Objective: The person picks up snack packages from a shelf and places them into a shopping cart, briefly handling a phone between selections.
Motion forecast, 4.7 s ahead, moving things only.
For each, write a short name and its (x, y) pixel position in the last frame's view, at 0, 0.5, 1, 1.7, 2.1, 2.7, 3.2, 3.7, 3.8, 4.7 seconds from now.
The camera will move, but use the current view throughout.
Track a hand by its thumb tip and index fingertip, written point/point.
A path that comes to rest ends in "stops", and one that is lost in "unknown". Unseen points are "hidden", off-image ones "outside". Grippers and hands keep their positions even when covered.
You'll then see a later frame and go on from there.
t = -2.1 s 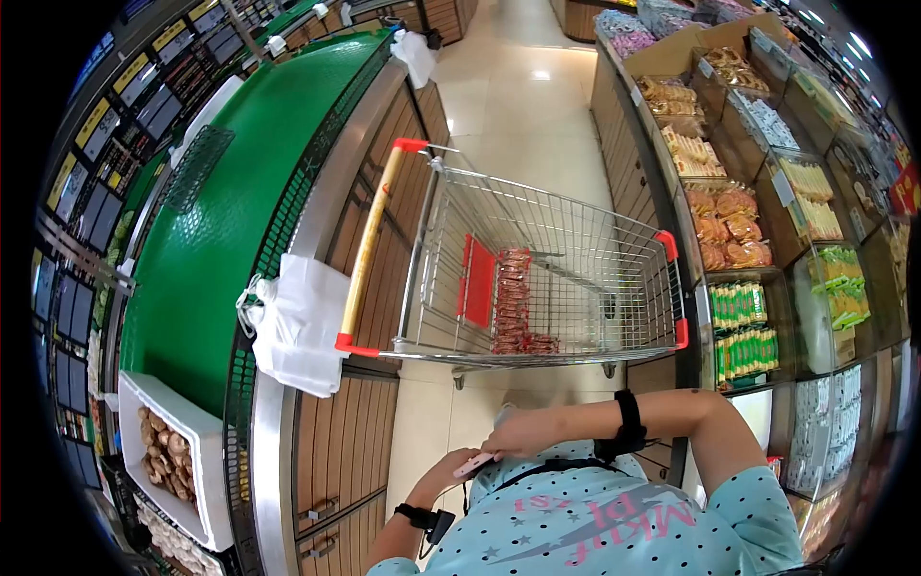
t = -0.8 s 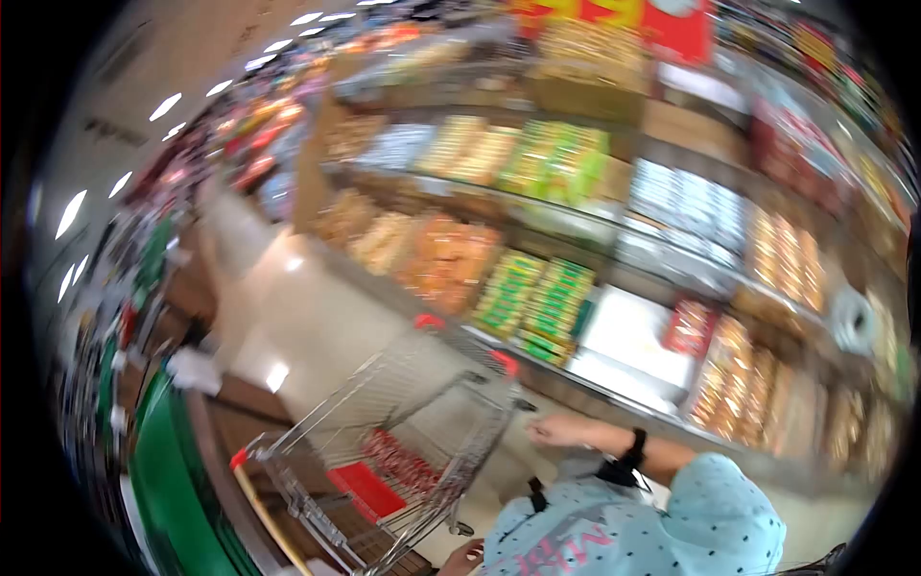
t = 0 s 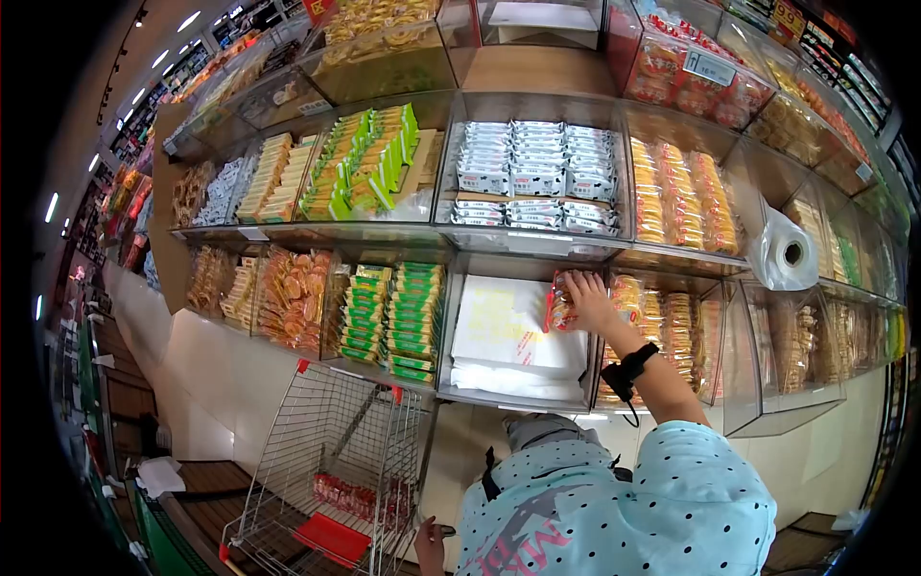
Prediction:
stack of red snack packages: (568, 300) (561, 310) (552, 308) (353, 512) (342, 565) (346, 569) (337, 493) (359, 487) (354, 487) (366, 489)
left hand: (438, 527)/(433, 520) (443, 519)/(440, 511) (454, 514)/(451, 506) (375, 537)/(311, 511) outside/(308, 565) outside/(318, 574) (350, 564)/(341, 561) (353, 565)/(351, 560) stops
right hand: (568, 324)/(569, 272) (564, 330)/(565, 287) (558, 330)/(556, 289) (365, 493)/(365, 504) (345, 544)/(348, 552) (346, 561)/(355, 558) (346, 496)/(323, 484) (369, 497)/(352, 495) (363, 498)/(349, 494) (356, 485)/(351, 482)

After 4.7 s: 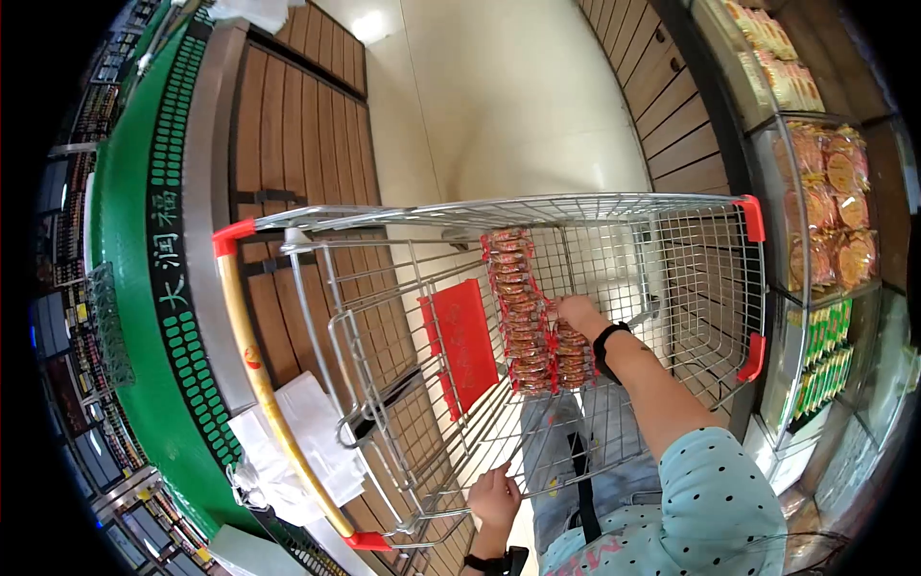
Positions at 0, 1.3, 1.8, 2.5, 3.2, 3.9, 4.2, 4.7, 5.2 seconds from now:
red-wrapped round biscuit package: (558, 308) outside hidden hidden (832, 531) (828, 466) (837, 446) (834, 435) (830, 424)
left hand: (506, 479)/(509, 467) outside unknown

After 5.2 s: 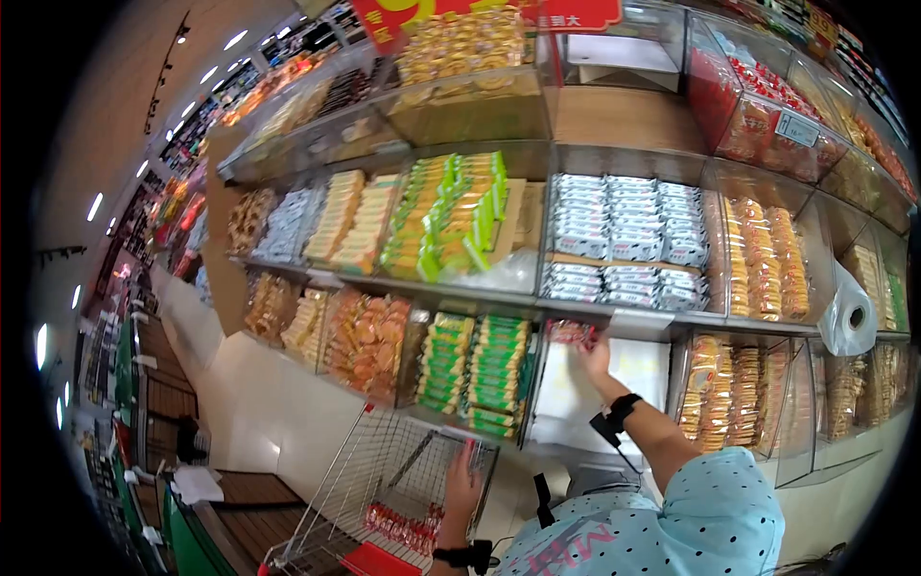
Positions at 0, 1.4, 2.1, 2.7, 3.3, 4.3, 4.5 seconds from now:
red-wrapped round biscuit package: hidden hidden hidden (377, 553) (414, 517) (368, 550) outside
left hand: (478, 473)/(467, 451) outside outside outside outside outside outside

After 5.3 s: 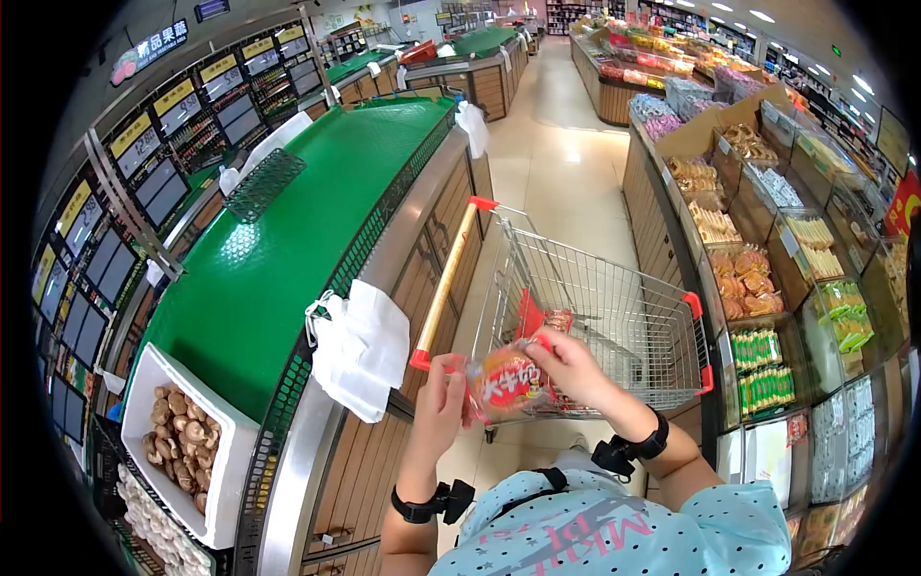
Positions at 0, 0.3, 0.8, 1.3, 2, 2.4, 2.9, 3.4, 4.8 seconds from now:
red-wrapped round biscuit package: (508, 384) (476, 375) (395, 385) (371, 379) (395, 376) (503, 368) (631, 374) (785, 429) (790, 433)
left hand: (459, 371)/(465, 375) (429, 366)/(431, 369) (352, 375)/(352, 384) (387, 413)/(379, 405) (395, 415)/(393, 402) (456, 379)/(473, 370) (603, 360)/(607, 368) (622, 386)/(623, 390) (686, 386)/(687, 390)
right hand: (526, 355)/(527, 356) (497, 339)/(498, 340) (419, 362)/(415, 368) (344, 339)/(359, 339) (379, 329)/(394, 337) (532, 337)/(519, 350) (650, 373)/(646, 362) (782, 429)/(787, 431) (786, 433)/(797, 445)

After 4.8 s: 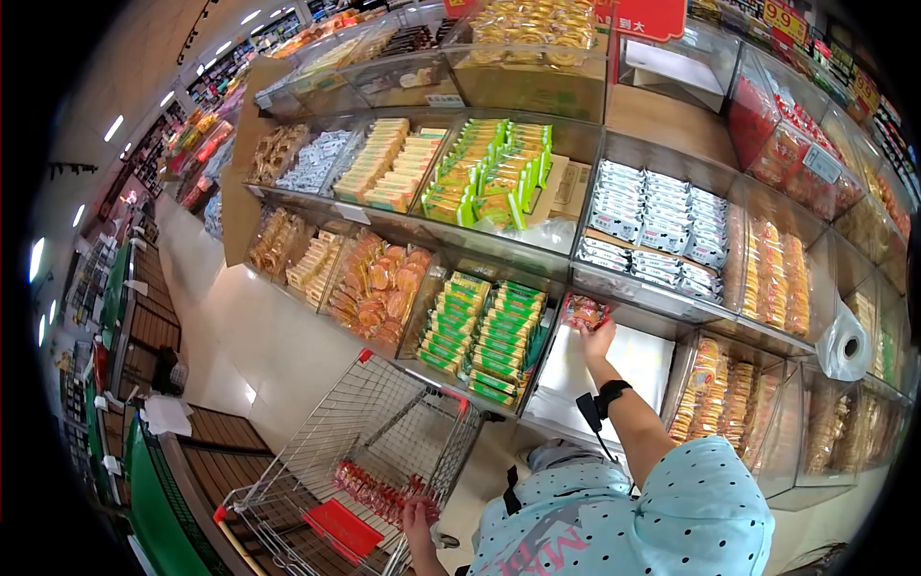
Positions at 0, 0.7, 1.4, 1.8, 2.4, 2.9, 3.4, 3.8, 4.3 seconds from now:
red-wrapped round biscuit package: hidden (409, 490) (409, 490) (408, 489) (406, 488) (425, 486) (405, 482) (352, 545) outside
left hand: (418, 503)/(424, 501) outside (356, 542)/(367, 537) (347, 501)/(362, 499) (357, 502)/(370, 505) (369, 545)/(369, 544) (357, 542)/(357, 539) (310, 568)/(317, 564) outside
right hand: (578, 325)/(605, 313) (439, 479)/(434, 475) (356, 497)/(358, 500) (346, 495)/(344, 494) (378, 480)/(381, 479) (402, 477)/(401, 478) (382, 476)/(380, 474) (323, 542)/(322, 541) outside

